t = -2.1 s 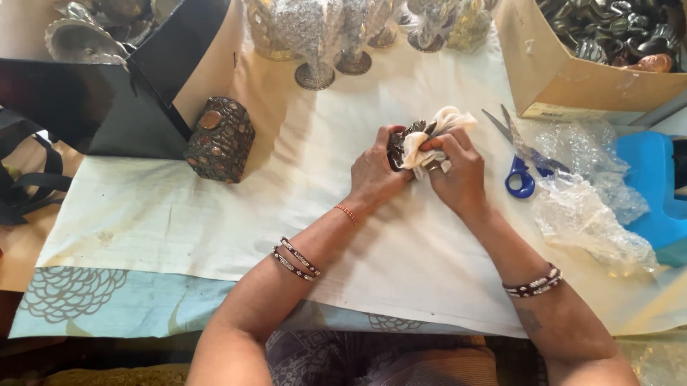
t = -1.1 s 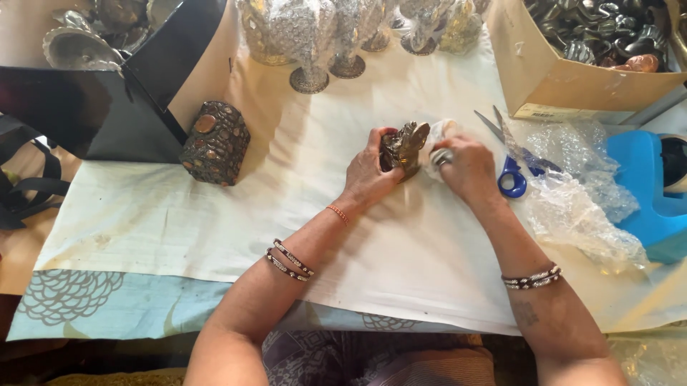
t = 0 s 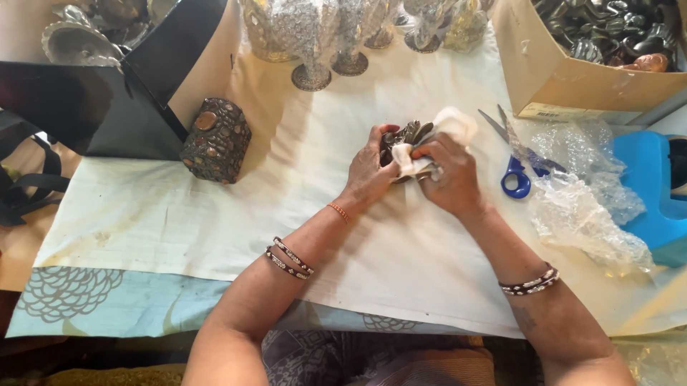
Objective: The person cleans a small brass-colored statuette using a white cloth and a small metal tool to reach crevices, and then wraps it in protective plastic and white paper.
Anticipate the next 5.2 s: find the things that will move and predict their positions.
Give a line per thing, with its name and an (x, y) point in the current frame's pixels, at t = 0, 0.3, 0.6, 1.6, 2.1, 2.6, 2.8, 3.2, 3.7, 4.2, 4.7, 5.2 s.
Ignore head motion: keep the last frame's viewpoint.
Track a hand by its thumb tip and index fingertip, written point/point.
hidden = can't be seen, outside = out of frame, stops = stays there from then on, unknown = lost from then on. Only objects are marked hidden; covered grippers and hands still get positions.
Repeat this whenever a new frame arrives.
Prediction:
small brass statuette: (401, 143) (405, 148) (403, 141) (391, 146) (410, 157) (408, 158) (379, 131) (387, 134) (388, 140) (396, 144) (389, 148) (397, 150)
white cloth: (437, 138) (439, 131) (436, 135) (420, 157) (448, 123) (435, 148) (426, 153) (422, 148) (421, 142) (427, 143) (426, 127) (425, 134)
left hand: (408, 156)/(394, 128) (410, 152)/(397, 132) (413, 149)/(395, 129) (410, 153)/(397, 118) (412, 151)/(395, 145) (415, 159)/(401, 141) (388, 128)/(368, 122) (403, 136)/(375, 130) (398, 135)/(385, 130) (411, 166)/(387, 129) (414, 175)/(389, 142) (414, 174)/(401, 145)
right hand: (415, 163)/(417, 153) (439, 156)/(435, 147) (428, 166)/(421, 159) (420, 171)/(413, 149) (449, 143)/(448, 127) (437, 164)/(438, 161) (437, 166)/(429, 151) (407, 168)/(410, 155) (433, 156)/(429, 144) (437, 158)/(434, 141) (428, 160)/(416, 143) (416, 164)/(410, 147)

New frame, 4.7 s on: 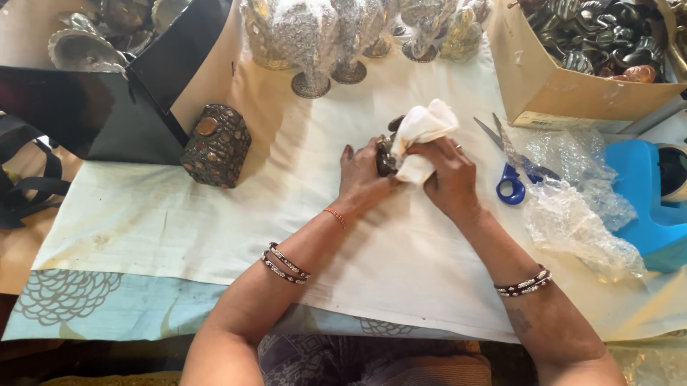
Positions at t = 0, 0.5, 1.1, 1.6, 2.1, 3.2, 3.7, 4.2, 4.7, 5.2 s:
small brass statuette: (386, 153) (394, 156) (404, 158) (388, 141) (393, 145) (379, 129) (382, 132) (401, 138) (401, 144) (400, 149)
white cloth: (423, 133) (423, 140) (454, 133) (443, 137) (434, 135) (410, 138) (422, 136) (430, 133) (427, 152) (426, 127)
left hand: (412, 180)/(387, 148) (412, 179)/(399, 151) (413, 182)/(395, 147) (405, 158)/(383, 137) (395, 165)/(379, 132) (393, 145)/(370, 126) (392, 147)/(372, 125) (409, 159)/(385, 119) (413, 169)/(395, 121) (408, 173)/(391, 117)
right hand: (426, 165)/(414, 149) (414, 170)/(408, 152) (456, 149)/(464, 130) (448, 144)/(452, 130) (438, 153)/(439, 141) (417, 172)/(401, 154) (414, 169)/(406, 152) (427, 157)/(421, 150) (422, 162)/(417, 157) (441, 163)/(424, 143)

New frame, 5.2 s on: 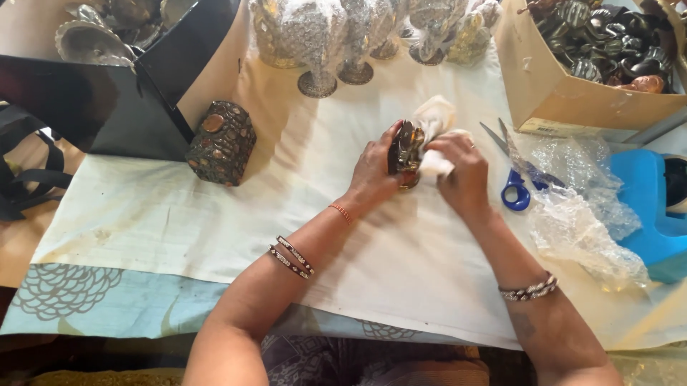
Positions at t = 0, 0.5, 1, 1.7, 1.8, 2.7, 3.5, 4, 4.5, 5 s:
small brass statuette: (406, 151) (405, 151) (373, 128) (399, 150) (399, 150) (405, 157) (406, 158) (402, 149) (375, 131) (414, 164)
white cloth: (434, 130) (436, 134) (409, 138) (435, 134) (441, 139) (434, 138) (444, 136) (438, 150) (405, 162) (438, 156)
left hand: (413, 176)/(398, 119) (417, 171)/(397, 122) (383, 130)/(371, 114) (401, 158)/(404, 126) (407, 159)/(402, 127) (411, 169)/(403, 138) (420, 174)/(403, 145) (412, 160)/(398, 137) (391, 142)/(371, 125) (423, 181)/(413, 148)
right hand: (447, 166)/(432, 146) (440, 160)/(429, 149) (403, 178)/(396, 155) (439, 155)/(433, 142) (453, 147)/(452, 126) (425, 161)/(429, 146) (440, 158)/(435, 151) (439, 156)/(434, 130) (397, 189)/(388, 171) (434, 170)/(421, 156)

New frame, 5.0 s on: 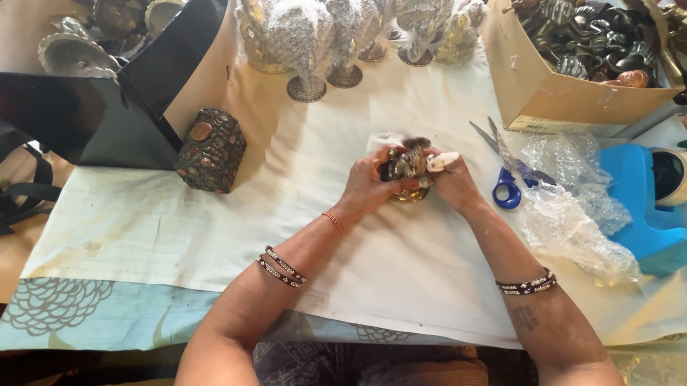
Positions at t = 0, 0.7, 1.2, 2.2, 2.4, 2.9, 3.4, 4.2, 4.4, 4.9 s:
small brass statuette: (407, 167) (361, 129) (394, 147) (371, 129) (368, 131) (379, 149) (383, 156) (391, 164) (390, 165) (398, 168)
white cloth: (432, 159) (388, 166) (420, 161) (390, 170) (403, 151) (405, 159) (419, 155) (422, 127) (409, 136) (435, 127)
left hand: (416, 184)/(405, 151) (377, 140)/(357, 129) (407, 166)/(384, 124) (383, 137)/(367, 125) (375, 135)/(366, 124) (401, 156)/(383, 134) (378, 145)/(381, 139) (408, 178)/(388, 147) (407, 178)/(390, 151) (410, 183)/(408, 150)
right hand: (427, 172)/(415, 159) (385, 204)/(373, 176) (423, 170)/(413, 159) (393, 196)/(379, 178) (410, 174)/(410, 151) (395, 192)/(393, 171) (424, 171)/(416, 155) (423, 156)/(427, 131) (420, 169)/(409, 145) (439, 146)/(440, 124)

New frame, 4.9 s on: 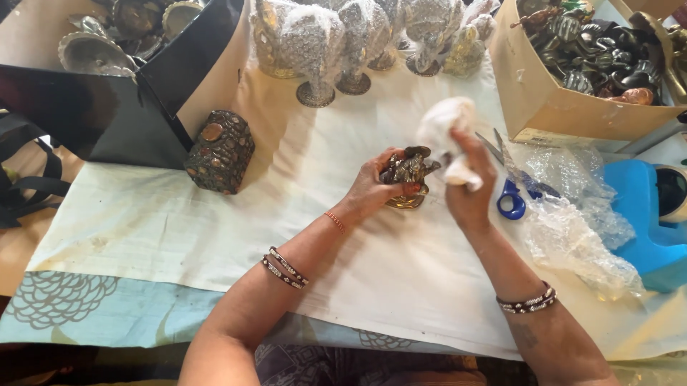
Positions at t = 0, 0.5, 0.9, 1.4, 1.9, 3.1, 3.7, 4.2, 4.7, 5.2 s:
small brass statuette: (408, 175) (407, 174) (408, 172) (409, 173) (389, 160) (400, 161) (408, 164) (410, 172) (413, 170) (404, 157)
white cloth: (448, 135) (423, 142) (434, 152) (442, 171) (413, 154) (433, 161) (434, 156) (455, 145) (446, 158) (468, 145)
left hand: (420, 189)/(419, 157) (418, 186)/(400, 146) (422, 193)/(406, 144) (420, 192)/(406, 151) (408, 178)/(393, 142) (407, 181)/(392, 140) (415, 192)/(404, 146) (414, 194)/(418, 139) (424, 200)/(415, 143) (397, 151)/(402, 142)
right hand: (451, 154)/(452, 133) (437, 174)/(427, 161) (443, 169)/(432, 157) (436, 181)/(432, 169) (416, 186)/(409, 166) (439, 172)/(429, 165) (428, 180)/(424, 169) (473, 167)/(466, 152) (450, 169)/(442, 164) (465, 160)/(465, 147)

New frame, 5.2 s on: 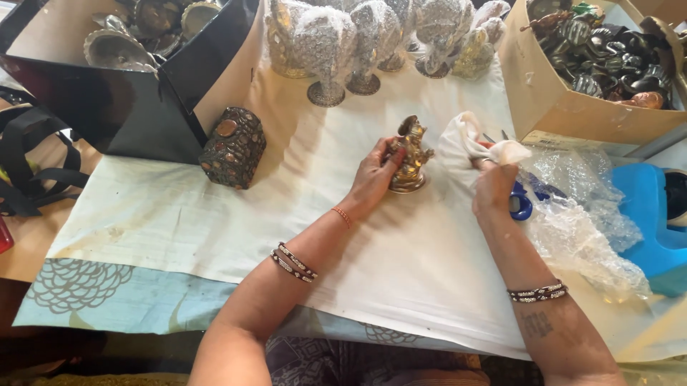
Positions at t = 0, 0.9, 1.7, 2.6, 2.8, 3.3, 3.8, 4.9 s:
small brass statuette: (409, 155) (388, 139) (397, 150) (416, 162) (409, 159) (404, 156) (395, 151) (381, 145)
white cloth: (472, 145) (382, 180) (444, 169) (450, 155) (458, 147) (454, 150) (423, 152) (416, 156)
left hand: (402, 150)/(407, 141) (364, 149)/(378, 136) (366, 140)/(391, 136) (424, 167)/(396, 137) (415, 161)/(393, 133) (418, 160)/(387, 134) (413, 157)/(384, 133) (369, 141)/(374, 126)
right hand: (469, 160)/(469, 146) (385, 208)/(379, 186) (425, 168)/(420, 166) (461, 160)/(456, 149) (474, 146)/(472, 141) (440, 177)/(437, 158) (430, 186)/(415, 181) (426, 176)/(415, 166)

